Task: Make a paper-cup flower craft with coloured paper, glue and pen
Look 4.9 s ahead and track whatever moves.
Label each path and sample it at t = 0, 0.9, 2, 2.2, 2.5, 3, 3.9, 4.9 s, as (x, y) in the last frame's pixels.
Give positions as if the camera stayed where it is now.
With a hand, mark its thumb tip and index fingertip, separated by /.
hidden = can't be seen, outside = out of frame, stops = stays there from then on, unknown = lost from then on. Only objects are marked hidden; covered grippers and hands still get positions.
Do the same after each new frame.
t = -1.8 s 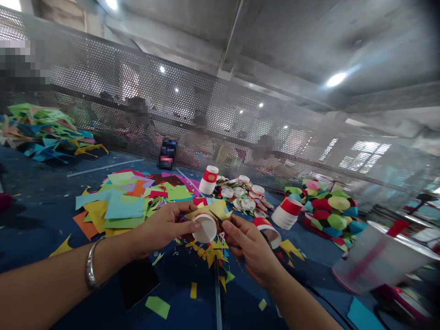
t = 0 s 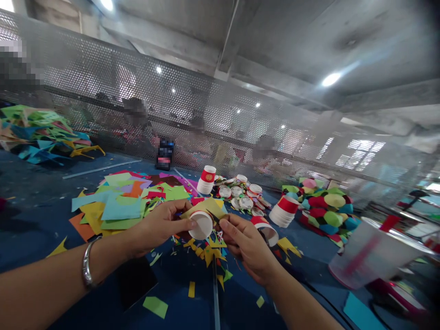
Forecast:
pale yellow paper sheet: (211, 208) (210, 209) (210, 213) (210, 214) (209, 214) (210, 221) (209, 214) (209, 216)

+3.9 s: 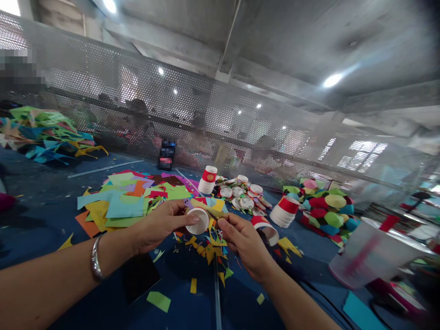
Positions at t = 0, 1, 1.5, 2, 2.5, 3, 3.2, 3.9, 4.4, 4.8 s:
white paper cup base: (197, 221) (200, 222) (199, 224) (200, 225) (198, 220) (198, 220) (197, 220) (199, 222) (198, 218) (204, 237)
pale yellow paper sheet: (210, 212) (210, 214) (198, 242) (197, 245) (197, 241) (202, 244) (200, 244) (199, 244) (193, 238) (199, 259)
small dark thread snips: (217, 220) (217, 219) (217, 219) (217, 219) (216, 217) (216, 218) (216, 218) (217, 219) (224, 210) (225, 211)
left hand: (205, 217)/(202, 217) (204, 224)/(202, 221) (205, 219)/(200, 223) (204, 233)/(202, 225) (203, 221)/(201, 218) (202, 221)/(201, 218) (203, 221)/(200, 218) (202, 223)/(200, 220) (202, 217)/(200, 217) (208, 237)/(207, 234)
right hand: (218, 218)/(221, 231) (219, 218)/(223, 231) (218, 218)/(220, 230) (218, 218)/(220, 231) (219, 217)/(221, 230) (219, 218)/(222, 230) (219, 218)/(222, 231) (219, 218)/(223, 231) (222, 215)/(224, 221) (221, 216)/(222, 219)

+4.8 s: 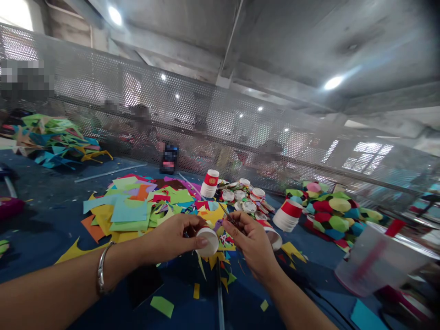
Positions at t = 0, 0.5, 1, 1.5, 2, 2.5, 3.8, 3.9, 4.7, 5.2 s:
white paper cup base: (207, 242) (207, 242) (207, 245) (201, 221) (201, 222) (203, 226) (203, 228) (202, 228) (200, 231) (200, 231)
pale yellow paper sheet: (201, 264) (204, 266) (201, 267) (197, 243) (207, 243) (197, 246) (192, 251) (189, 245) (188, 249) (187, 247)
small dark thread snips: (227, 215) (225, 216) (223, 220) (227, 217) (220, 221) (220, 222) (220, 224) (219, 225) (217, 227) (217, 228)
left hand: (211, 242)/(210, 238) (210, 245)/(210, 238) (211, 246)/(211, 240) (205, 222)/(204, 220) (205, 222)/(202, 220) (206, 227)/(206, 221) (206, 233)/(204, 226) (204, 233)/(204, 227) (201, 237)/(201, 224) (200, 237)/(201, 227)
right hand: (223, 220)/(224, 223) (222, 223)/(222, 228) (219, 227)/(221, 232) (230, 218)/(227, 230) (224, 221)/(228, 236) (223, 221)/(228, 236) (222, 224)/(226, 238) (221, 224)/(226, 238) (219, 228)/(222, 239) (218, 230)/(221, 240)

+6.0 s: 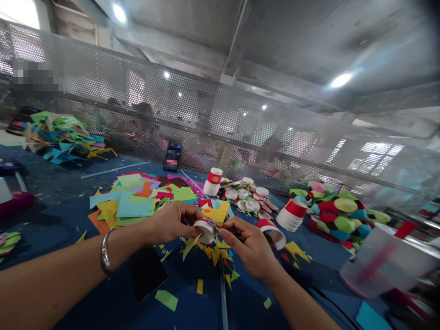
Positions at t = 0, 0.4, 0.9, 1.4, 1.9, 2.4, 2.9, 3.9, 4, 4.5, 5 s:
white paper cup base: (204, 231) (202, 228) (205, 229) (207, 228) (206, 229) (205, 230) (205, 230) (206, 220) (206, 218) (206, 217) (209, 222)
pale yellow paper sheet: (190, 246) (192, 243) (194, 245) (196, 245) (195, 244) (193, 245) (195, 246) (194, 265) stops
small dark thread snips: (219, 226) (220, 227) (220, 226) (221, 225) (221, 225) (220, 226) (221, 224) (225, 215) (226, 214) (225, 216) (225, 219)
left hand: (204, 236)/(203, 228) (203, 231)/(204, 224) (205, 230)/(208, 224) (209, 230)/(211, 224) (208, 227)/(210, 224) (207, 230)/(208, 227) (208, 228)/(208, 226) (211, 221)/(202, 214) (210, 219)/(203, 213) (210, 215)/(201, 212) (213, 223)/(203, 215)

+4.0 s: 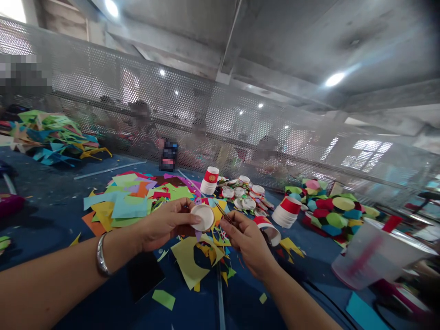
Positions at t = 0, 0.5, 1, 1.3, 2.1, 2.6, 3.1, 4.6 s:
white paper cup base: (202, 217) (203, 217) (206, 221) (203, 217) (208, 227) (207, 227) (205, 223) (205, 223)
left hand: (207, 218)/(200, 212) (206, 214)/(198, 212) (209, 222)/(199, 214) (209, 220)/(201, 212) (214, 235)/(202, 222) (213, 236)/(201, 221) (212, 233)/(200, 217) (211, 233)/(202, 215)

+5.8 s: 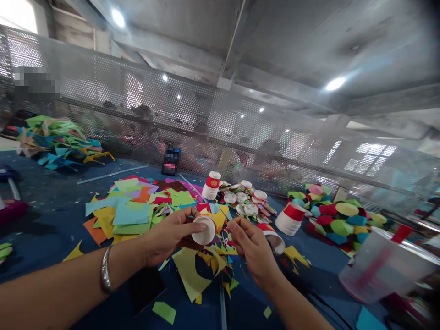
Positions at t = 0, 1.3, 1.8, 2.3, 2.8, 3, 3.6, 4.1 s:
white paper cup base: (203, 230) (205, 229) (210, 231) (201, 258) (200, 261) (197, 243) (192, 228) (195, 272)
pale yellow paper sheet: (192, 276) (192, 276) (192, 276) (192, 276) (192, 276) (192, 276) (194, 277) (204, 235)
small dark thread snips: hidden (220, 225) (224, 229) (229, 224) (228, 226) (229, 230) (217, 249) (229, 227)
left hand: (212, 227)/(203, 223) (212, 225)/(204, 223) (216, 230)/(209, 226) (202, 249)/(204, 233) (206, 287)/(204, 256) (203, 255)/(201, 237) (193, 241)/(198, 220) (198, 255)/(203, 220)

